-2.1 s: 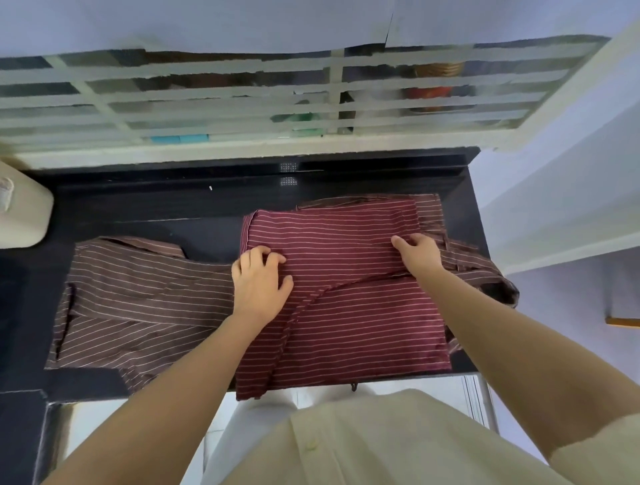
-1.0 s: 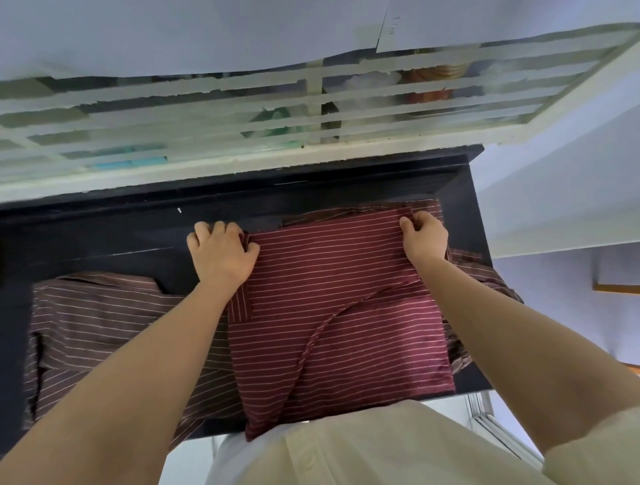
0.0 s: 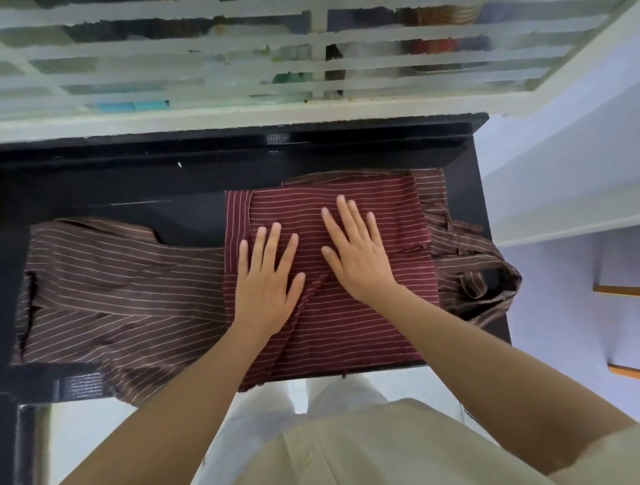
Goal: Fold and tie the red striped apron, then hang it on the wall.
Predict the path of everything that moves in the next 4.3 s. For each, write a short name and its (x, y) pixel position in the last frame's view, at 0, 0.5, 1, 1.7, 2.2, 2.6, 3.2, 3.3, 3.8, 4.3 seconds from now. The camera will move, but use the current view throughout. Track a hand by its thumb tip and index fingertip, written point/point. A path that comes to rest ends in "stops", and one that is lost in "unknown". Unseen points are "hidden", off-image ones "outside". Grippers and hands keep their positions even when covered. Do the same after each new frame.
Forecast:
red striped apron: (328, 278) (332, 282) (322, 311) (328, 310) (332, 286) (333, 295) (359, 278) (363, 264) (386, 260) (390, 268)
left hand: (300, 272)/(292, 237) (254, 324)/(238, 301) (248, 375)/(252, 378) (248, 404)/(217, 380) (259, 383)/(269, 355) (264, 347)/(243, 329) (341, 307)/(341, 247) (380, 293)/(373, 236) (433, 296)/(426, 293) (394, 283)/(375, 245)
right hand: (326, 245)/(330, 209) (300, 300)/(303, 266) (292, 374)/(294, 337) (346, 386)/(348, 348) (364, 372)/(355, 342) (326, 318)/(330, 280) (346, 242)/(318, 256) (397, 239)/(353, 256) (413, 241)/(404, 237) (423, 250)/(429, 248)

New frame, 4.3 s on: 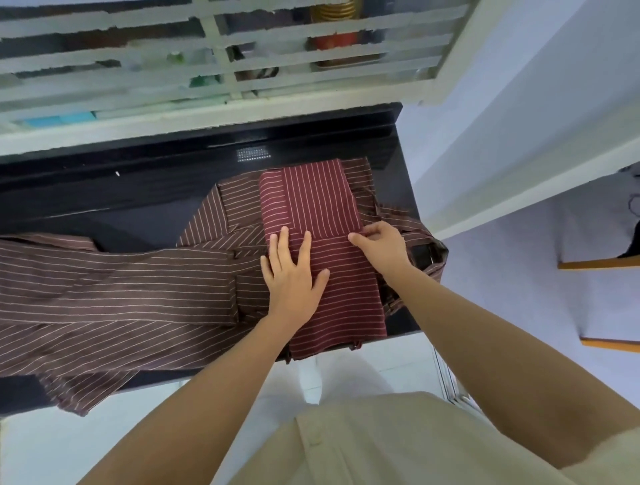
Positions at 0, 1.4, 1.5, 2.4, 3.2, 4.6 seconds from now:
red striped apron: (322, 252) (318, 263) (315, 264) (318, 263) (318, 257) (307, 322)
left hand: (325, 265)/(305, 231) (293, 340)/(276, 305) (296, 346)/(276, 306) (299, 330)/(284, 327) (276, 259)/(277, 262) (274, 316)/(280, 315)
right hand: (350, 231)/(359, 231) (376, 330)/(375, 319) (377, 323)/(369, 322) (378, 309)/(387, 316) (349, 245)/(354, 247) (338, 310)/(339, 318)

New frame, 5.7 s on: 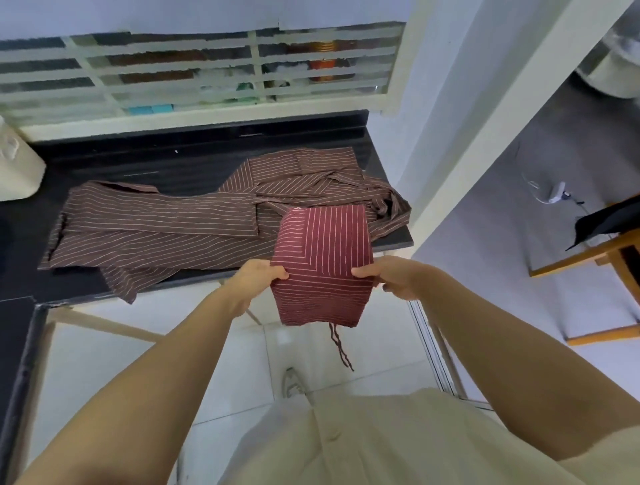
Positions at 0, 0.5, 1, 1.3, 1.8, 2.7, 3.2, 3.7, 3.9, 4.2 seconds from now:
red striped apron: (322, 265) (359, 372) (338, 230) (307, 181) (275, 171) (282, 196) (278, 189) stops
left hand: (285, 273)/(288, 278) (311, 362)/(317, 375) (307, 248)/(304, 255) (274, 188)/(273, 184) (248, 195)/(249, 194) (255, 203)/(248, 204) (275, 222)/(281, 195) (259, 189)/(258, 186) (257, 180)/(252, 182) (259, 180)/(248, 184)
right hand: (350, 273)/(350, 273) (376, 332)/(373, 334) (374, 232)/(366, 228) (340, 164)/(332, 159) (300, 181)/(302, 178) (305, 184)/(312, 191) (285, 197)/(287, 171) (301, 188)/(301, 184) (296, 170)/(301, 174) (298, 173)/(303, 178)

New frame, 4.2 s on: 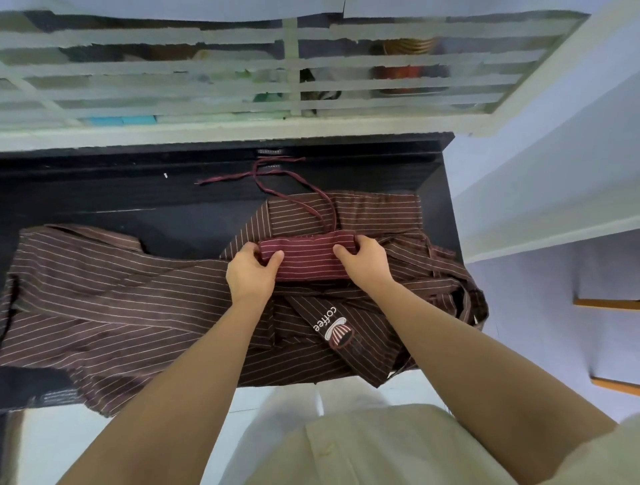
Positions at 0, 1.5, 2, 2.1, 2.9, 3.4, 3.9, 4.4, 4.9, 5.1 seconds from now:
red striped apron: (307, 257) (324, 275) (327, 281) (323, 287) (300, 292) (287, 265) (290, 265) (307, 217) (319, 229) (318, 234)
left hand: (280, 249)/(264, 248) (321, 283)/(303, 241) (321, 285)/(316, 267) (316, 290)/(313, 272) (307, 262)/(281, 224) (285, 264)/(283, 251) (293, 261)/(289, 247) (278, 254)/(303, 269) (274, 220)/(272, 243) (276, 217)/(280, 242)
right hand: (337, 243)/(342, 242) (350, 281)/(360, 269) (351, 281)/(348, 263) (336, 264)/(338, 260) (307, 264)/(299, 274) (395, 271)/(396, 279) (309, 277)/(307, 267) (335, 231)/(322, 247) (321, 242)/(327, 254) (309, 256)/(312, 248)

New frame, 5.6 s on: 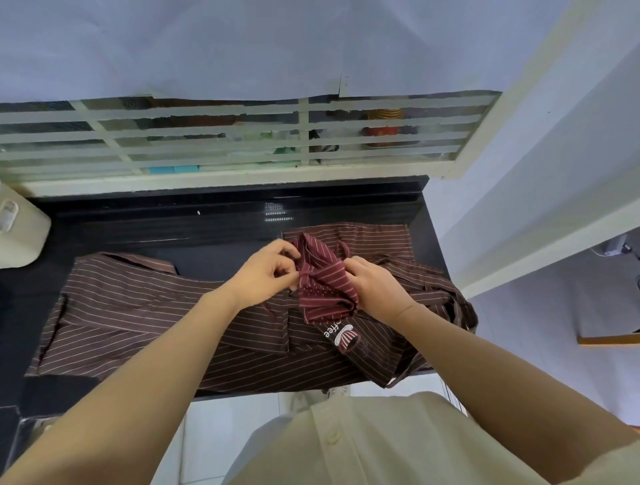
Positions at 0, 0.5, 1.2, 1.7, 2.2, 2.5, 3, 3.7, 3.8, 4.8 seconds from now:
red striped apron: (323, 278) (316, 307) (323, 313) (320, 307) (323, 305) (331, 304) (334, 304) (330, 307) stops
left hand: (299, 276)/(292, 289) (313, 295)/(303, 306) (338, 301)/(330, 298) (323, 286)/(327, 303) (319, 282)/(325, 302) (325, 282)/(332, 303) (327, 286)/(331, 300) (323, 300)/(320, 277) (320, 298)/(324, 287) (331, 294)/(328, 306)
right hand: (343, 293)/(334, 279) (342, 321)/(330, 318) (328, 281)/(318, 279) (353, 270)/(351, 248) (334, 282)/(331, 288) (361, 265)/(365, 276) (347, 279)/(340, 262) (331, 294)/(331, 296) (330, 297)/(330, 301) (335, 292)/(331, 300)

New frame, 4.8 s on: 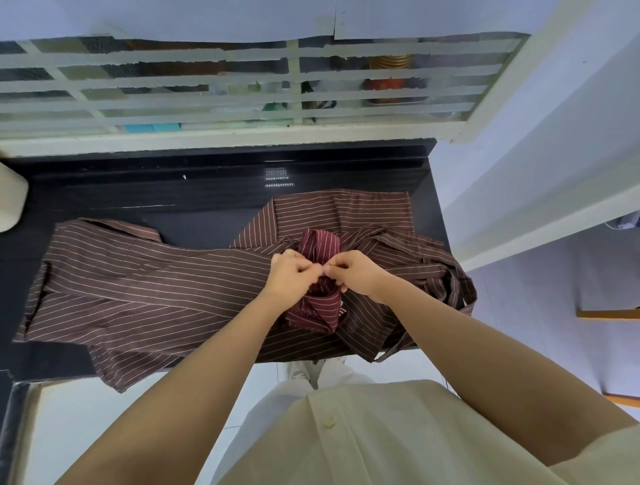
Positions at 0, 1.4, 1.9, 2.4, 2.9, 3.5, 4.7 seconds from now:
left hand: (321, 267)/(318, 280) (318, 244)/(332, 253) (332, 265)/(337, 274) (322, 251)/(327, 272) (311, 256)/(325, 258) (310, 267)/(308, 242) (318, 271)/(312, 270)
right hand: (326, 266)/(322, 274) (321, 272)/(323, 263) (329, 240)/(321, 236) (333, 258)/(328, 259) (357, 236)/(359, 228) (323, 264)/(323, 266) (323, 262)/(314, 271)

